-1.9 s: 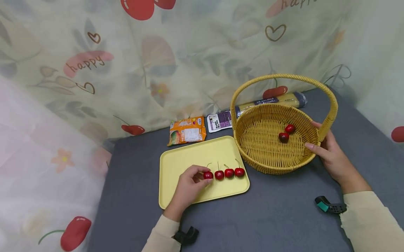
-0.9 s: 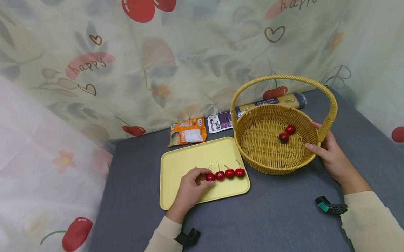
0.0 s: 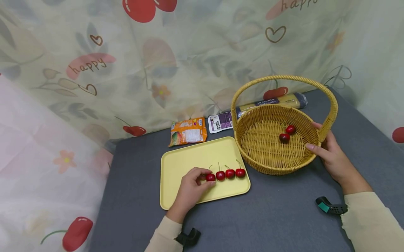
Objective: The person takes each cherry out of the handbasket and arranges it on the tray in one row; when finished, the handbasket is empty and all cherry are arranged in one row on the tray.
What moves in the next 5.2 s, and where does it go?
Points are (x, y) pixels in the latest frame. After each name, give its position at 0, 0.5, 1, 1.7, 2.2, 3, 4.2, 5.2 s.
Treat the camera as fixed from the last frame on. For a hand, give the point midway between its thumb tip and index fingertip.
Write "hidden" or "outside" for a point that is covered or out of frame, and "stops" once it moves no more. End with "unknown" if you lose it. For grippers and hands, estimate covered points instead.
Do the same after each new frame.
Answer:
left hand: (214, 176) (213, 172) (205, 155) (237, 130) (260, 117) (283, 121) (284, 147) (284, 135)

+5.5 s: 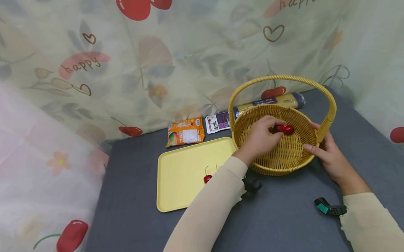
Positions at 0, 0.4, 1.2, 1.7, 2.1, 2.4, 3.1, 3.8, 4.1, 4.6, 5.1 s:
dark red cherry: (280, 128) (273, 130) (258, 149) (233, 158) (214, 167) (199, 173) (198, 182) stops
left hand: (281, 129) (275, 130) (259, 149) (236, 157) (217, 166) (203, 171) (201, 180) (200, 178) (197, 173) (201, 154) (224, 137)

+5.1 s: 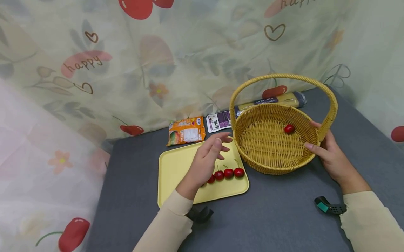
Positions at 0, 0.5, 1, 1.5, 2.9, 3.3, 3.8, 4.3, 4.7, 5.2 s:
red cherry: (289, 129) (289, 129) (289, 129) (289, 129) (286, 127) (288, 122) (276, 124) (259, 132) (237, 137) (207, 151)
left hand: (225, 136) (256, 130) (274, 120) (281, 109) (287, 127) (288, 122) (277, 124) (262, 130) (240, 136) (211, 150)

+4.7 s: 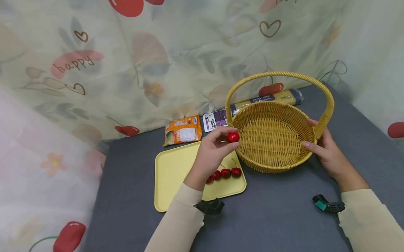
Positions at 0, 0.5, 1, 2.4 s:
red cherry: (233, 137) (203, 152) (187, 171) (186, 184)
left hand: (237, 136) (207, 150) (191, 168) (190, 182)

